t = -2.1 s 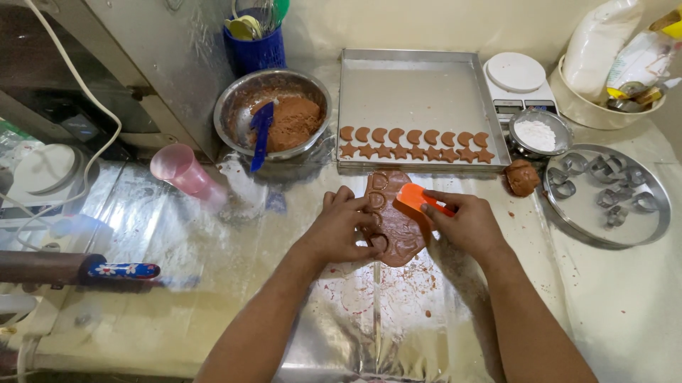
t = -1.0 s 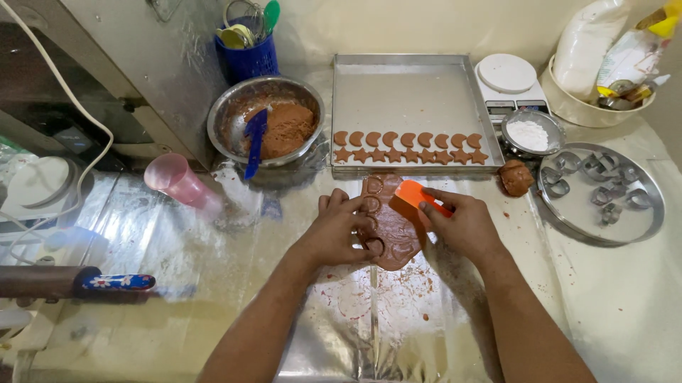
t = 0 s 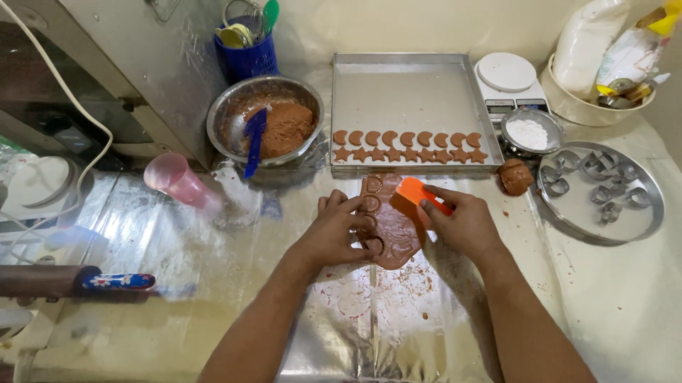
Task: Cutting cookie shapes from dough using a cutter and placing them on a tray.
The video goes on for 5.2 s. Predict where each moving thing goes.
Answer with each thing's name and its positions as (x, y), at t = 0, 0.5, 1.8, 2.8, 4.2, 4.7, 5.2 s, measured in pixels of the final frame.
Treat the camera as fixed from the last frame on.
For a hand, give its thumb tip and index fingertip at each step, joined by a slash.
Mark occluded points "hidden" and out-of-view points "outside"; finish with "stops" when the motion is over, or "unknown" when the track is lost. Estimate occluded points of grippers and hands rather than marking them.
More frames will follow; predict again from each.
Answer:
small metal cookie cutter: (374, 246) (374, 246) (374, 246) (373, 246) (391, 253) (392, 234) (395, 253)
left hand: (374, 257)/(365, 239) (372, 258)/(363, 241) (368, 248)/(365, 237) (372, 266)/(372, 239) (385, 266)/(399, 229) (387, 249)/(391, 217) (389, 268)/(404, 229)

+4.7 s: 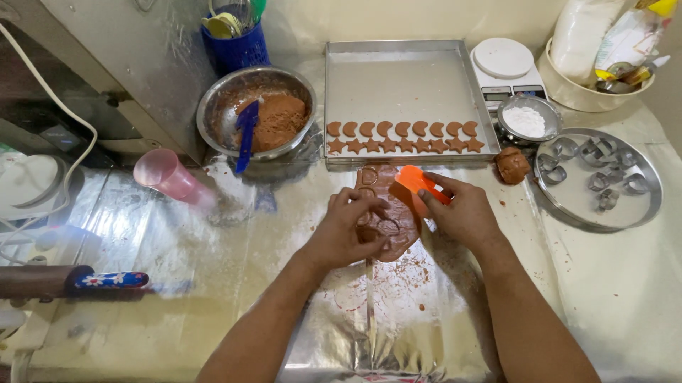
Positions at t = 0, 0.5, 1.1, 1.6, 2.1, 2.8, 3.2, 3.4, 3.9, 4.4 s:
orange plastic spatula: (418, 183) (419, 183) (423, 182) (460, 189) (444, 178) (434, 180) (433, 178) (434, 177) (429, 176) (426, 177)
small metal cookie cutter: (387, 227) (390, 245) (392, 246) (392, 245) (384, 213) (384, 213) (382, 182) (385, 178) stops
left hand: (382, 242)/(386, 209) (385, 261)/(399, 221) (383, 269)/(397, 218) (392, 256)/(395, 221) (374, 229)/(382, 195) (400, 229)/(381, 184) (383, 198)/(373, 155) (385, 192)/(382, 147) stops
right hand: (424, 193)/(427, 174) (424, 193)/(426, 175) (428, 192)/(431, 173) (464, 193)/(463, 179) (449, 187)/(451, 163) (440, 194)/(442, 168) (436, 190)/(439, 166) (436, 189)/(439, 167) (432, 188)/(436, 168) (428, 190)/(432, 170)

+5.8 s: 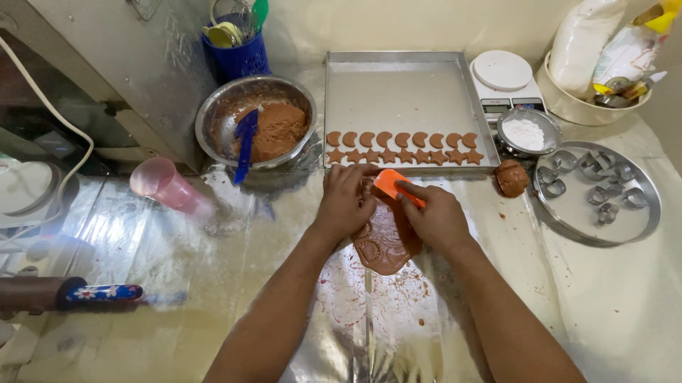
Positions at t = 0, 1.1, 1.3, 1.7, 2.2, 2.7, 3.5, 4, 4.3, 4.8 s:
orange plastic spatula: (395, 186) (444, 169) (444, 168) (435, 170) (432, 172) (432, 171) (431, 172) (432, 171) (434, 170) (428, 173)
small metal cookie cutter: (379, 187) (384, 187) (385, 189) (383, 188) (385, 190) (384, 190) (384, 190) (384, 186) (367, 188) (383, 207)
left hand: (368, 199)/(378, 171) (383, 201)/(386, 186) (387, 195)/(391, 179) (388, 192)/(388, 166) (389, 192)/(385, 165) (387, 193)/(384, 166) (387, 197)/(385, 165) (386, 198)/(388, 167) (370, 188)/(369, 156) (385, 218)/(378, 174)
right hand: (401, 199)/(399, 184) (444, 182)/(448, 167) (445, 182)/(449, 165) (437, 185)/(440, 169) (433, 187)/(436, 169) (433, 187)/(438, 169) (433, 187)/(437, 169) (434, 187)/(437, 169) (435, 186)/(439, 167) (429, 189)/(433, 170)

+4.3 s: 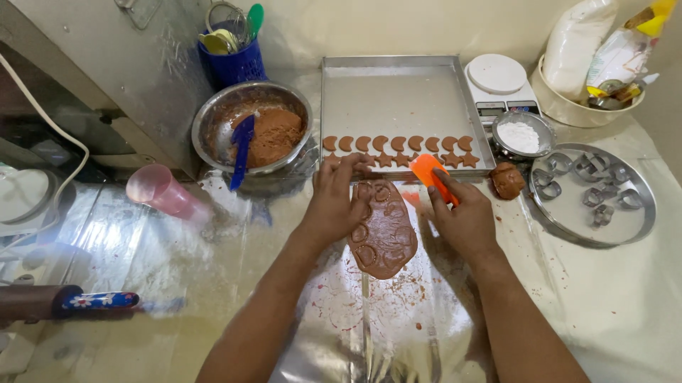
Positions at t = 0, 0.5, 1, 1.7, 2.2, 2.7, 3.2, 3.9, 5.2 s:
orange plastic spatula: (430, 173) (425, 176) (418, 181) (410, 186) (394, 202) (387, 210) (414, 188) stops
small metal cookie cutter: (363, 191) (380, 211) stops
left hand: (367, 191)/(365, 160) (382, 221)/(374, 177) (370, 210)/(364, 175) (376, 227)/(371, 182) (362, 215)/(364, 180) (367, 222)/(370, 214) (379, 220)/(372, 196) (386, 219)/(374, 201) (383, 225)/(374, 199)
right hand: (431, 189)/(435, 171) (426, 192)/(429, 174) (421, 197)/(422, 179) (414, 202)/(415, 183) (402, 213)/(398, 198) (390, 224)/(387, 216) (415, 198)/(418, 184) stops

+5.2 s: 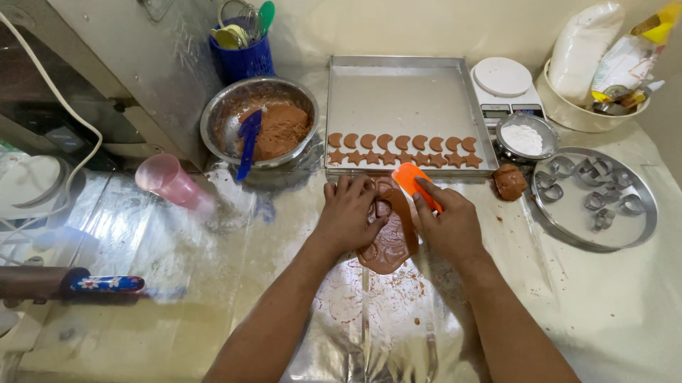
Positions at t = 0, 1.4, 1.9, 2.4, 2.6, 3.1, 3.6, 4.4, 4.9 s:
orange plastic spatula: (413, 182) (419, 182) (395, 218) (392, 224) (392, 225) (415, 201) (415, 196) (416, 194) (419, 190)
small metal cookie cutter: (380, 210) (380, 228) stops
left hand: (385, 222)/(377, 196) (383, 243)/(379, 220) (366, 215)/(368, 195) (374, 227)/(363, 222) (374, 225)/(363, 222) (376, 240)/(371, 207) (378, 239)/(374, 221) (378, 241)/(375, 221) (378, 241)/(387, 204)
right hand: (416, 198)/(418, 180) (420, 197)/(422, 180) (401, 229)/(397, 214) (390, 235)/(391, 226) (392, 235)/(392, 226) (418, 213)/(424, 202) (417, 208)/(420, 194) (418, 206)/(422, 190) (419, 203)/(423, 186)

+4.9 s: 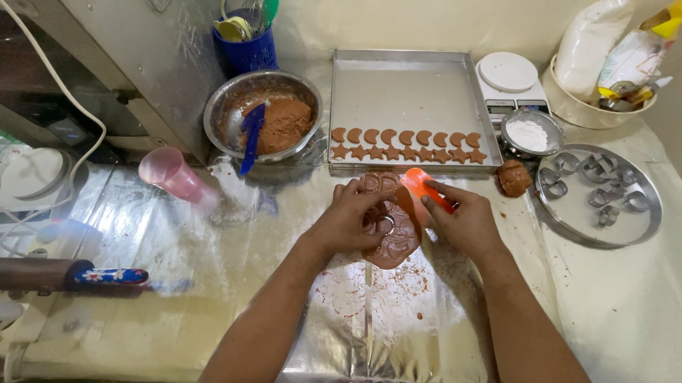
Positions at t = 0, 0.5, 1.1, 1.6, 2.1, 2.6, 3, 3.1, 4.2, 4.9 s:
orange plastic spatula: (423, 186) (421, 192) (430, 180) (437, 212) (407, 248) (406, 248) (436, 199) (434, 200) (425, 201) (427, 198)
small metal cookie cutter: (384, 224) (392, 214) (395, 247) stops
left hand: (382, 236)/(391, 199) (395, 231)/(393, 189) (387, 260)/(399, 217) (384, 262)/(392, 215) (394, 248)/(388, 243) (388, 248)/(387, 241) (388, 256)/(391, 238) (387, 257)/(390, 238) (395, 261)/(391, 239) (395, 262)/(394, 243)
right hand: (424, 199)/(427, 182) (402, 217)/(413, 178) (431, 186)/(435, 168) (441, 218)/(438, 207) (411, 255)/(407, 242) (407, 254)/(406, 239) (437, 207)/(440, 193) (436, 207)/(439, 193) (428, 211)/(430, 197) (430, 208)/(433, 194)

